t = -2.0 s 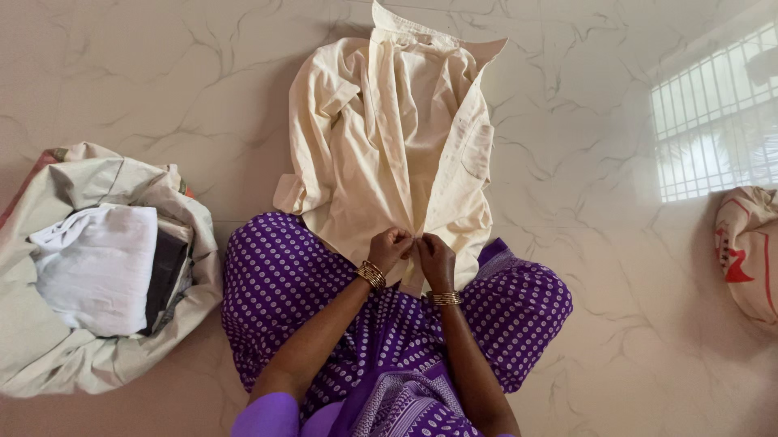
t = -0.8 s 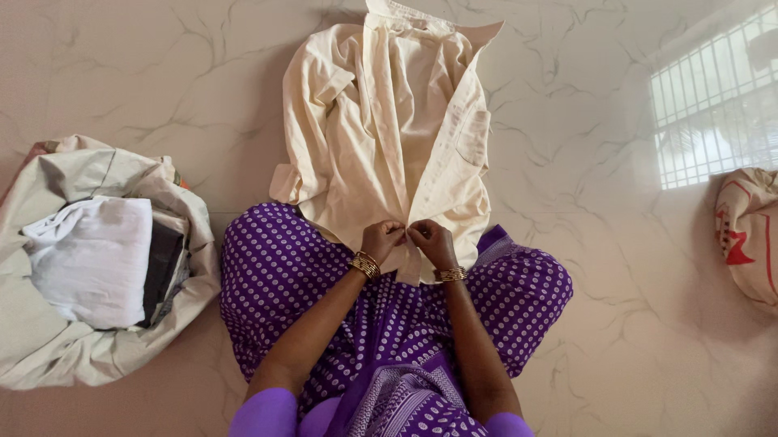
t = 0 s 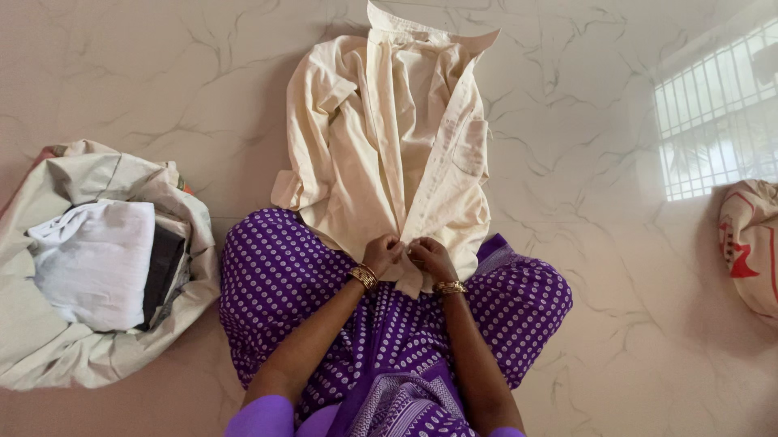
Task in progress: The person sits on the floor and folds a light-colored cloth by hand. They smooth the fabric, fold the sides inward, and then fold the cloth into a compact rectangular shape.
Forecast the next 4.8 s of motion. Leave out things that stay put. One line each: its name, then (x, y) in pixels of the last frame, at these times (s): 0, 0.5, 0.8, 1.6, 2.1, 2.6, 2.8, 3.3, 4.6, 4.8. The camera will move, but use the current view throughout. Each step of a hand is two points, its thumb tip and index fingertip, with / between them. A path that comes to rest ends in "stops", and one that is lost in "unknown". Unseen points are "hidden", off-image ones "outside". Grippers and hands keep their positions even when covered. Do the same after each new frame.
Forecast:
cream long-sleeved shirt: (391, 155) (387, 155) (388, 156) (396, 157) (398, 163) (394, 165) (395, 168) (393, 166) (391, 177) (387, 174)
left hand: (403, 243)/(401, 248) (403, 258)/(400, 263) (391, 221)/(390, 228) (410, 204)/(414, 203) (415, 204)/(417, 205) (419, 209)/(418, 212) (422, 209)/(420, 213) (420, 208)/(420, 212) (419, 270)/(416, 275) (419, 275)/(414, 279)
right hand: (414, 245)/(412, 244) (411, 219)/(420, 213) (417, 215)/(421, 212) (411, 215)/(415, 213) (417, 216)/(413, 214) (426, 214)/(432, 212) (425, 216)/(431, 211) (429, 218)/(432, 212) (412, 229)/(428, 223) (419, 228)/(423, 223)

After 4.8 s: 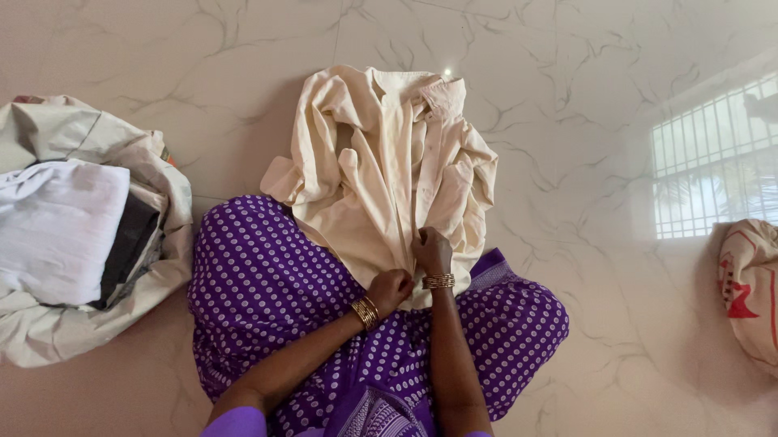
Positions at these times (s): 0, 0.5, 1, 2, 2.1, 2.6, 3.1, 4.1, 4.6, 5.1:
cream long-sleeved shirt: (391, 180) (389, 186) (393, 185) (398, 191) (397, 191) (397, 192) (397, 190) (393, 199) stops
left hand: (415, 281)/(409, 285) (396, 229)/(401, 233) (415, 227)/(412, 229) (426, 227)/(423, 232) (427, 227)/(422, 232) (425, 229)/(423, 232) (422, 228)/(419, 233) (426, 268)/(418, 269) (421, 248)/(418, 253) (420, 236)/(418, 231)
right hand: (417, 236)/(421, 232) (418, 240)/(422, 235) (421, 235)/(425, 229) (431, 232)/(443, 228) (432, 233)/(445, 227) (439, 233)/(449, 222) (424, 235)/(438, 220) (432, 225)/(438, 222) (438, 228)/(442, 225) (453, 227)/(447, 221)

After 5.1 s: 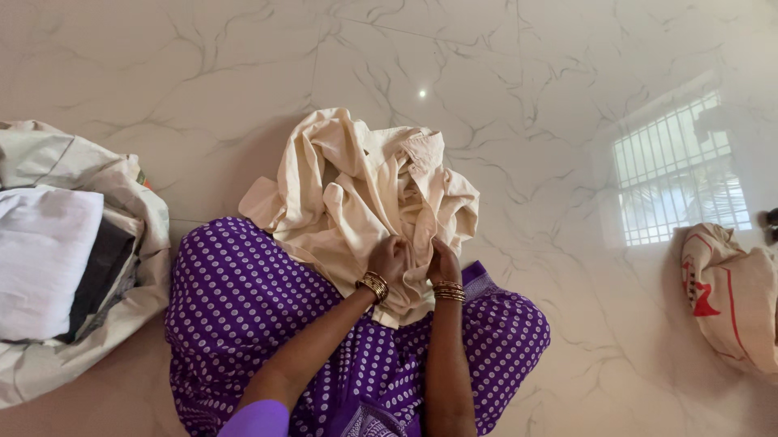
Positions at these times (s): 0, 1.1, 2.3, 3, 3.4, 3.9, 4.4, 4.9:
left hand: (404, 247)/(401, 243) (401, 232)/(405, 234) (411, 228)/(411, 230) (411, 239)/(412, 241) (414, 241)/(415, 244) (412, 239)/(413, 243) (411, 239)/(410, 245) (409, 245)/(410, 249)
right hand: (435, 238)/(429, 233) (419, 240)/(424, 238) (425, 237)/(422, 234) (427, 248)/(420, 243) (424, 243)/(418, 242) (425, 245)/(420, 241) (421, 248)/(420, 240) (417, 250)/(416, 248)

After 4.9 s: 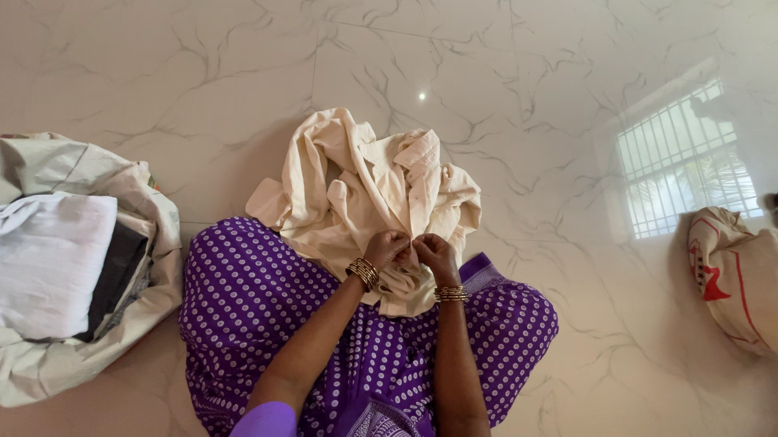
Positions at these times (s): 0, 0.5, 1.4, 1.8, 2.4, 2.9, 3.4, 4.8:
left hand: (408, 238)/(410, 242) (408, 236)/(406, 245) (414, 229)/(409, 236) (387, 230)/(387, 234) (409, 208)/(403, 214) (419, 206)/(418, 215) (413, 217)/(409, 224) (409, 222)/(409, 222)
right hand: (417, 242)/(416, 241) (418, 240)/(414, 239) (418, 236)/(421, 237) (403, 245)/(421, 232) (434, 216)/(435, 214) (425, 220)/(426, 216) (430, 218)/(428, 219) (419, 225)/(420, 222)

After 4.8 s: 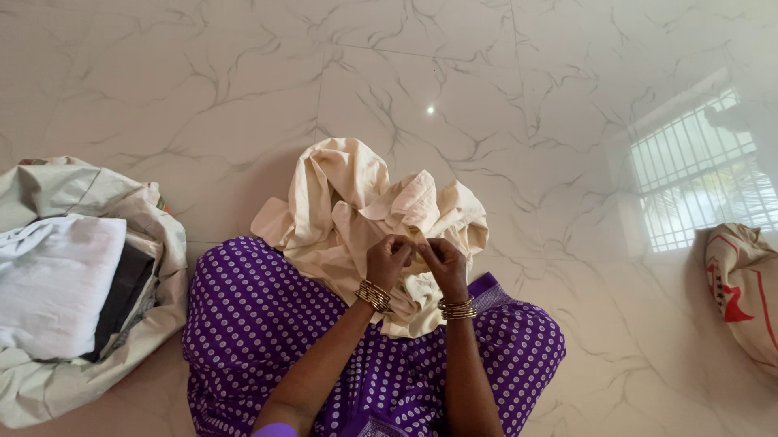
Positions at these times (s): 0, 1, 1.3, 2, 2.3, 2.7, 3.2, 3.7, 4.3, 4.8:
cream long-sleeved shirt: (377, 234) (378, 233) (380, 232) (381, 235) (383, 237) (385, 233) (381, 247) (391, 242) (508, 106) (486, 176)
left hand: (410, 243)/(411, 243) (410, 249)/(411, 250) (413, 249)/(408, 251) (410, 248)/(408, 255) (410, 254)/(408, 259) (434, 283)/(422, 286) (426, 304)/(418, 306) (381, 208)/(384, 188) outside (242, 77)/(246, 75)
right hand: (421, 246)/(422, 243) (419, 256)/(420, 249) (415, 254)/(419, 248) (415, 255)/(420, 250) (418, 255)/(416, 254) (449, 240)/(450, 239) (450, 239)/(455, 234) (441, 253)/(467, 207) (764, 130)/outside (497, 299)/(496, 278)

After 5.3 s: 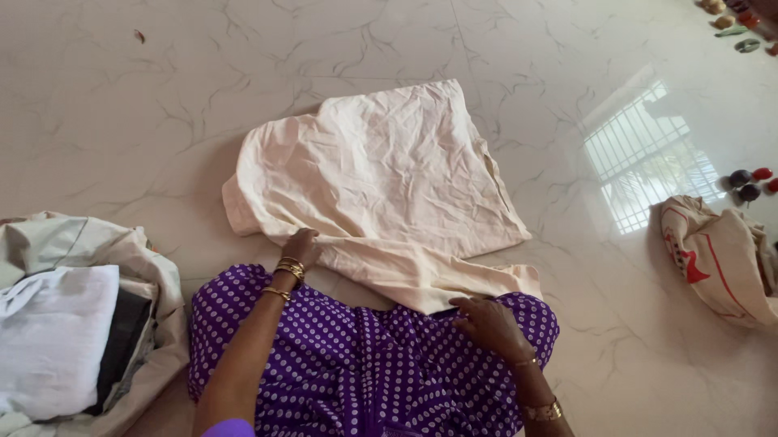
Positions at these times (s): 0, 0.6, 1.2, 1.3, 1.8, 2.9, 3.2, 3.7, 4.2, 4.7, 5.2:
cream long-sleeved shirt: (383, 188) (379, 191) (368, 185) (372, 195) (388, 214) (343, 189) (365, 195) (378, 201) (369, 196) (371, 197) (354, 178)
left hand: (319, 248)/(314, 233) (332, 249)/(333, 245) (318, 262)/(318, 263) (320, 293)/(318, 287) (273, 205)/(259, 196) (273, 212)/(268, 201) (249, 201)/(244, 200) (270, 194)/(258, 185) (243, 181)/(243, 188) (253, 181)/(243, 182) (239, 179)/(228, 181)
right hand: (457, 321)/(455, 302) (469, 275)/(484, 250) (505, 277)/(516, 281) (501, 272)/(510, 267) (446, 272)/(450, 276) (316, 36)/(323, 34) (469, 124)/(459, 128) (444, 172)/(445, 156) (504, 168)/(506, 162) (408, 165)/(409, 165) (341, 92)/(345, 89)

